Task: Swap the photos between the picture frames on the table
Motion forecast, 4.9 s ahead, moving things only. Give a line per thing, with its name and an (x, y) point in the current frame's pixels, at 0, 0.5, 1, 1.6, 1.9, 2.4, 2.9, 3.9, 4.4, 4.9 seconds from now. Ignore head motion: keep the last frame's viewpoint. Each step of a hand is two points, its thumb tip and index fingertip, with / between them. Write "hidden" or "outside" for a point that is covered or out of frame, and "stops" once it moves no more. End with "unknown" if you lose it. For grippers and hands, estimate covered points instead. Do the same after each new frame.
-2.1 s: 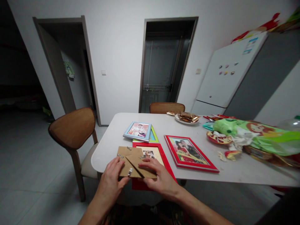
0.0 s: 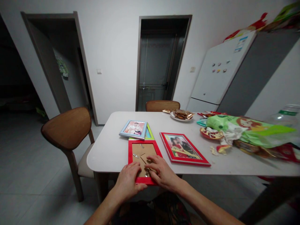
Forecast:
red picture frame: (147, 161) (148, 162) (147, 162) (147, 163) (147, 163) (149, 164) (169, 150) (182, 146) stops
red frame's brown backing board: (146, 161) (146, 160) (146, 160) (145, 163) (145, 164) (149, 163) (166, 143) hidden hidden hidden
light blue picture frame: (134, 129) (134, 129) (134, 129) (134, 129) (134, 129) (134, 129) (134, 129) (134, 129) (134, 128) (130, 140)
pink portrait photo with cream back: (135, 128) (135, 128) (135, 128) (135, 128) (135, 128) (135, 128) (135, 128) (135, 128) (135, 128) (131, 138)
left hand: (145, 188)/(142, 170) (145, 188)/(142, 169) (145, 189)/(142, 173) (145, 192)/(142, 173) (144, 191)/(141, 170) (146, 191)/(149, 172) (169, 169)/(166, 162) (167, 153)/(162, 145) (137, 142)/(135, 142) (134, 145)/(133, 144)
right hand: (152, 170)/(146, 168) (147, 171)/(141, 169) (139, 159)/(134, 159) (141, 145)/(142, 147) (143, 144)/(144, 145) (156, 146)/(154, 147) (168, 159)/(158, 156) (188, 140)/(186, 136) (140, 140)/(138, 136) (140, 148)/(140, 142)

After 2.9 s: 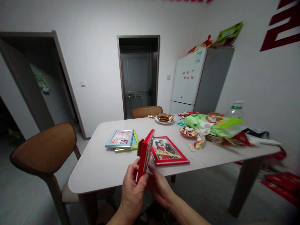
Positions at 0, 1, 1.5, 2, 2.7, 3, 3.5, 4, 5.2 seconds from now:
red picture frame: (146, 156) (163, 149) stops
light blue picture frame: (120, 138) (120, 138) (120, 138) (114, 151) (130, 172) (130, 175) (130, 176) (129, 174) (131, 173)
pink portrait photo with cream back: (120, 137) (120, 137) (120, 138) (115, 150) hidden hidden hidden hidden hidden
left hand: (146, 175)/(144, 169) (151, 159)/(146, 151) (122, 153)/(121, 152) (117, 156)/(117, 155) (125, 194)/(134, 179) (127, 197)/(136, 183) (126, 205)/(123, 180) (125, 208)/(124, 191) (125, 202)/(125, 185)
right hand: (148, 165)/(141, 164) (168, 142)/(167, 139) (126, 150)/(124, 146) (123, 159)/(123, 152) (142, 166)/(141, 155) (143, 170)/(140, 163) (141, 166)/(138, 167) (128, 170)/(126, 170) (121, 170)/(120, 170)

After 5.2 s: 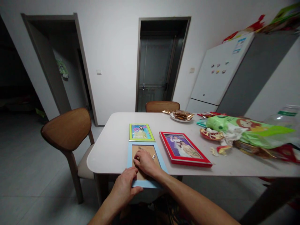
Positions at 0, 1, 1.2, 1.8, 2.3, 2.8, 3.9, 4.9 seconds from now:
blue frame's brown backing board: (145, 162) (144, 161) (142, 156) (112, 160) (112, 162) (109, 157) stops
pink portrait photo with cream back: hidden hidden hidden (145, 162) (146, 162) (146, 157) (127, 161) (137, 151)
left hand: (140, 190)/(140, 174) (138, 184)/(138, 171) (134, 168)/(133, 159) (103, 161)/(103, 157) (120, 167)/(122, 159) (154, 178)/(153, 162) (117, 171)/(116, 161) (129, 155)/(132, 151)
right hand: (136, 159)/(134, 159) (149, 166)/(144, 158) (146, 163)/(142, 154) (157, 161)/(156, 153) (159, 157)/(159, 146) (156, 153)/(158, 142) (158, 161)/(157, 155) (145, 151)/(142, 146)

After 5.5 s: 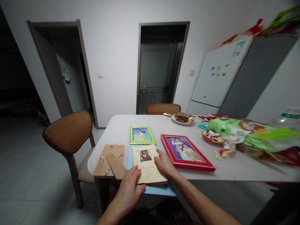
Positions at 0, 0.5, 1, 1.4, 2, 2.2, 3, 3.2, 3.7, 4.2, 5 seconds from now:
blue frame's brown backing board: (111, 161) (111, 161) (111, 161) (111, 159) (147, 166) stops
pink portrait photo with cream back: (149, 164) (148, 167) (186, 145) stops
left hand: (142, 186)/(142, 171) (141, 187)/(142, 172) (105, 178)/(106, 164) (110, 174)/(109, 163) (143, 184)/(144, 173) (143, 183)/(144, 175) (147, 195)/(145, 180) (147, 195)/(144, 180) (147, 195)/(145, 183) stops
right hand: (157, 157)/(152, 149) (155, 161)/(156, 157) (123, 175)/(125, 162) (119, 173)/(115, 159) (165, 180)/(159, 170) (165, 182)/(158, 172) (156, 161)/(157, 164) (156, 161)/(156, 162) (140, 167)/(138, 168) (151, 178)/(146, 179) (149, 164)/(142, 161)

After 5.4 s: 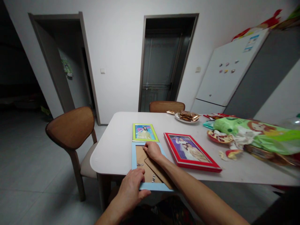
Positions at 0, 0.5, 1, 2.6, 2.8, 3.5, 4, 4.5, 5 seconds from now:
light blue picture frame: (151, 165) (151, 165) (151, 164) (191, 147) stops
lime green picture frame: (144, 133) (144, 133) (144, 133) (154, 131) (153, 130) (149, 148) (143, 150) (149, 158) (149, 159)
green frame's brown backing board: hidden hidden hidden hidden hidden hidden (142, 149) (147, 157) (147, 158)
left hand: (149, 195)/(146, 183) (148, 194)/(146, 175) (150, 189)/(154, 174) (156, 140)/(151, 134) (152, 142)/(147, 137) (147, 167)/(147, 157) (135, 160)/(123, 148) (138, 176)/(133, 163) (141, 182)/(141, 174)
right hand: (145, 147)/(145, 148) (146, 146)/(146, 147) (157, 142)/(155, 142) (161, 156)/(156, 150) (161, 159)/(156, 150) (164, 153)/(163, 144) (145, 161)/(142, 150) (151, 167)/(146, 164) (144, 170)/(143, 169)

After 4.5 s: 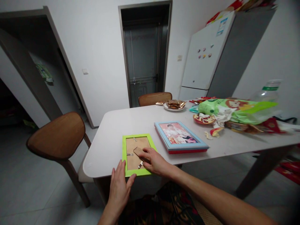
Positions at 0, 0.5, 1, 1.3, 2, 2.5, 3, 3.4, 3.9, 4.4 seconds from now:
green frame's brown backing board: (139, 153) (139, 153) (141, 154) (141, 155) (140, 154) (140, 154) (139, 153) (140, 153) (123, 151) (110, 159)
left hand: (132, 174)/(126, 161) (137, 178)/(135, 171) (137, 178)/(135, 171) (137, 178)/(135, 170) (137, 179)/(135, 172) (137, 179)/(135, 171) (138, 177)/(136, 169) (138, 176)/(136, 166) (112, 155)/(109, 150) (100, 162)/(99, 156)
right hand: (144, 162)/(139, 159) (138, 166)/(137, 165) (130, 153)/(130, 153) (139, 151)/(137, 150) (140, 142)/(141, 144) (136, 140)/(135, 141) (138, 148)/(137, 144) (146, 157)/(142, 149) (142, 150)/(140, 143) (156, 151)/(153, 143)

